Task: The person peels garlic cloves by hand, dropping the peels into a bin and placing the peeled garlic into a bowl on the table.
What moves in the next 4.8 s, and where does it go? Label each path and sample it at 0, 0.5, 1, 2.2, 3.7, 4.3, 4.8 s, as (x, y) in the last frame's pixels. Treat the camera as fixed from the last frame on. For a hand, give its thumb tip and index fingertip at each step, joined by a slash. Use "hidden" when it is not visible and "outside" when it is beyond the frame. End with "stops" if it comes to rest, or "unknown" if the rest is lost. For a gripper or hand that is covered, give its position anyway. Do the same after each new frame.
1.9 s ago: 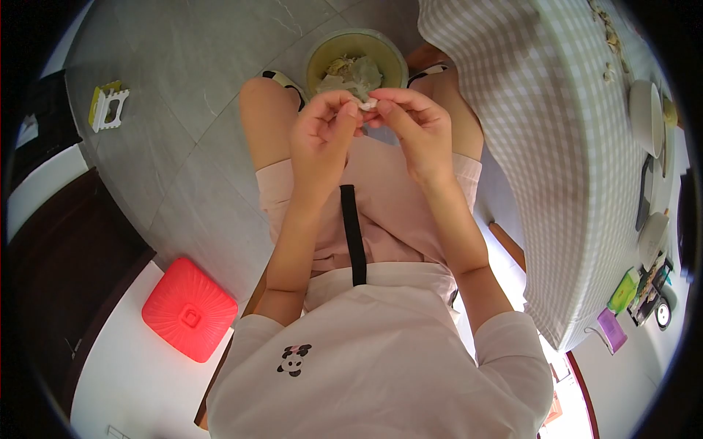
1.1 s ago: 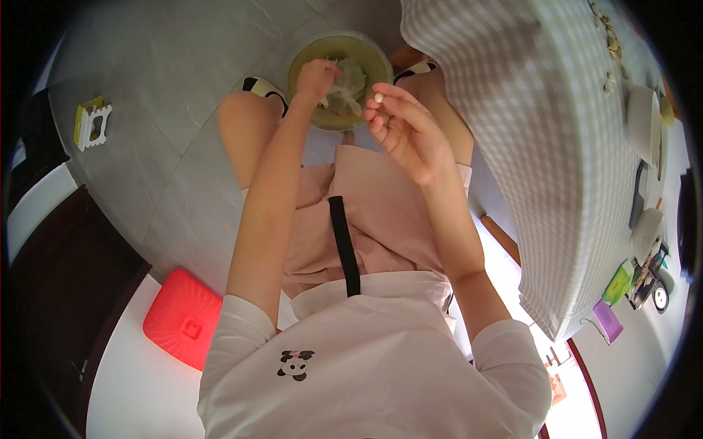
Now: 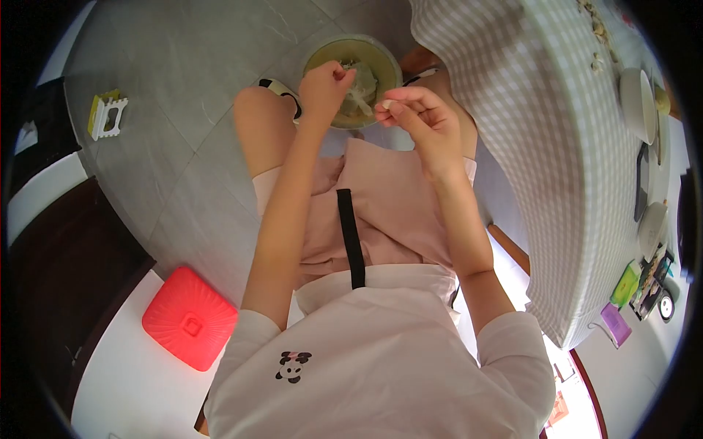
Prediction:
small pale garlic clove: (387, 104) (414, 112) (411, 110) (406, 111) (390, 129) (395, 132) (388, 132)
left hand: (350, 75)/(341, 77) (348, 78)/(351, 80) (343, 81)/(345, 84) (345, 84)/(348, 85) (380, 138)/(386, 125) (381, 143)/(388, 133) (376, 139)/(382, 127)
right hand: (396, 106)/(389, 95) (423, 113)/(418, 103) (420, 112)/(413, 102) (415, 115)/(408, 104) (398, 133)/(391, 117) stops

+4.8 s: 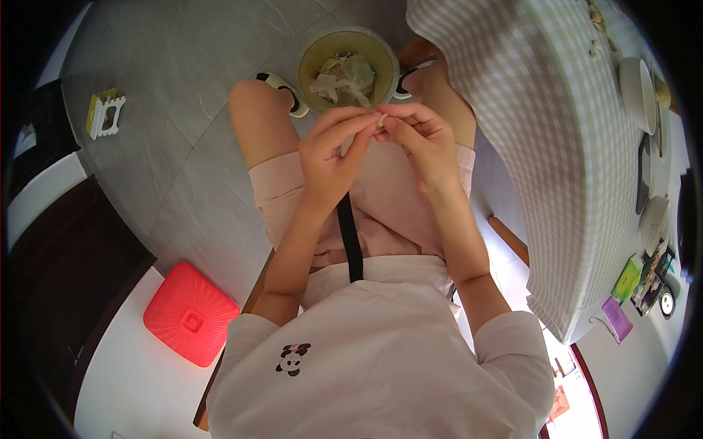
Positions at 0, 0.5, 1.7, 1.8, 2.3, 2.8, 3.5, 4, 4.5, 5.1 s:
left hand: (371, 127)/(376, 115) (370, 127)/(376, 115) (369, 127)/(374, 117) (368, 127)/(373, 115) (364, 123)/(365, 113) (364, 122)/(363, 115) (363, 124)/(362, 114) (365, 124)/(363, 115) (361, 127)/(361, 122) (358, 123)/(354, 118)

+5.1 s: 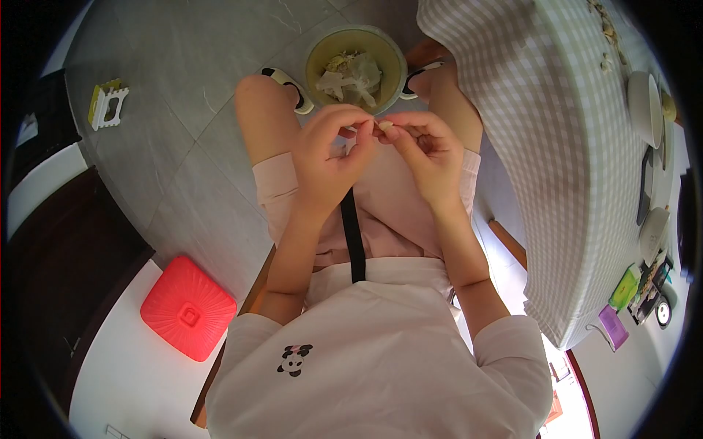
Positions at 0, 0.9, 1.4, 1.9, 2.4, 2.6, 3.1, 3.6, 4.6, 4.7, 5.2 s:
small pale garlic clove: (386, 125) (384, 122) (385, 124) (395, 116) (452, 115) (590, 154) hidden hidden hidden hidden hidden
small garlic clove with papery skin: (603, 65) (603, 65) (603, 65) (603, 65) (603, 65) (603, 65) (603, 65) (527, 56) (367, 83) (366, 85) (364, 90)
left hand: (369, 125)/(365, 120) (376, 125)/(374, 118) (376, 125)/(376, 117) (371, 120)/(371, 114) (357, 72)/(351, 72) (356, 70)/(347, 70) (341, 66)/(339, 72) (342, 54)/(349, 61) (355, 88)/(355, 84) (353, 90)/(354, 87) (354, 94)/(356, 91)
right hand: (393, 133)/(389, 119) (395, 132)/(390, 118) (393, 133)/(390, 118) (401, 122)/(398, 111) (470, 113)/(456, 121) (599, 159)/(596, 154) unknown

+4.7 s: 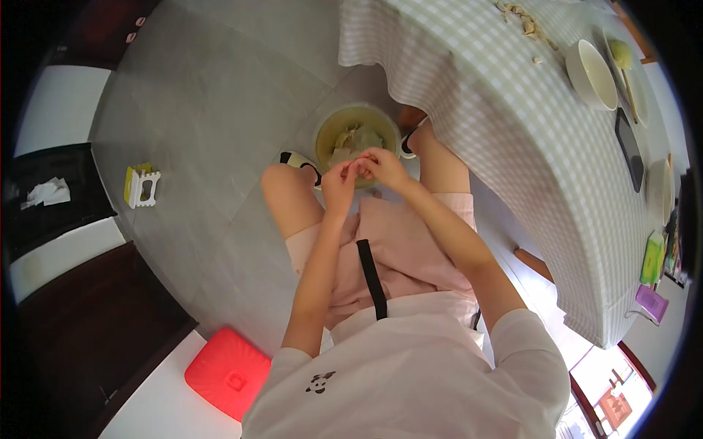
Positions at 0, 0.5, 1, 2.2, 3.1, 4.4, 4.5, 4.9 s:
left hand: (353, 165)/(353, 162) (355, 168)/(356, 165) (345, 154)/(344, 151) (360, 163)/(361, 163) (354, 158)/(357, 159) stops

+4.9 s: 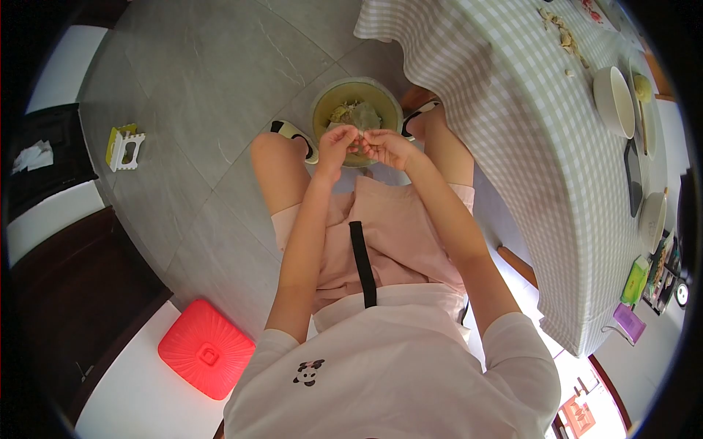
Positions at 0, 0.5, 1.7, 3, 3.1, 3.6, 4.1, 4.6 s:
small garlic clove with papery skin: (360, 133) (360, 132) (361, 131) (362, 117) (363, 114) (358, 126) (354, 126) (361, 128)
left hand: (354, 130)/(359, 132) (353, 132)/(357, 132) (355, 132)/(359, 134) (352, 127)/(350, 125) (350, 124)/(349, 123) (353, 127)/(356, 127) (353, 127)/(355, 124) (344, 120)/(347, 115)
right hand: (365, 135)/(361, 138) (361, 134)/(360, 135) (365, 128)/(362, 132) (362, 119)/(358, 119) (368, 115)/(362, 113) (362, 124)/(357, 122) (358, 129)/(355, 125) (364, 130)/(363, 121)

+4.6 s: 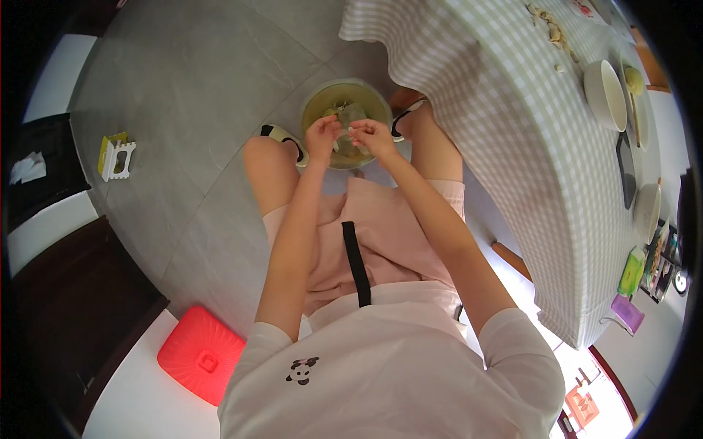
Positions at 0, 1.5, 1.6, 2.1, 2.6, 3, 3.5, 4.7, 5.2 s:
left hand: (333, 123)/(336, 117) (349, 134)/(350, 133) (348, 134)/(350, 136) (354, 140)/(353, 144) (350, 134)/(350, 133) (350, 134)/(350, 134) (351, 134)/(356, 137) (340, 135)/(342, 133) (346, 139)/(345, 135)
right hand: (354, 131)/(352, 123) (360, 130)/(356, 129) (359, 132)/(355, 133) stops

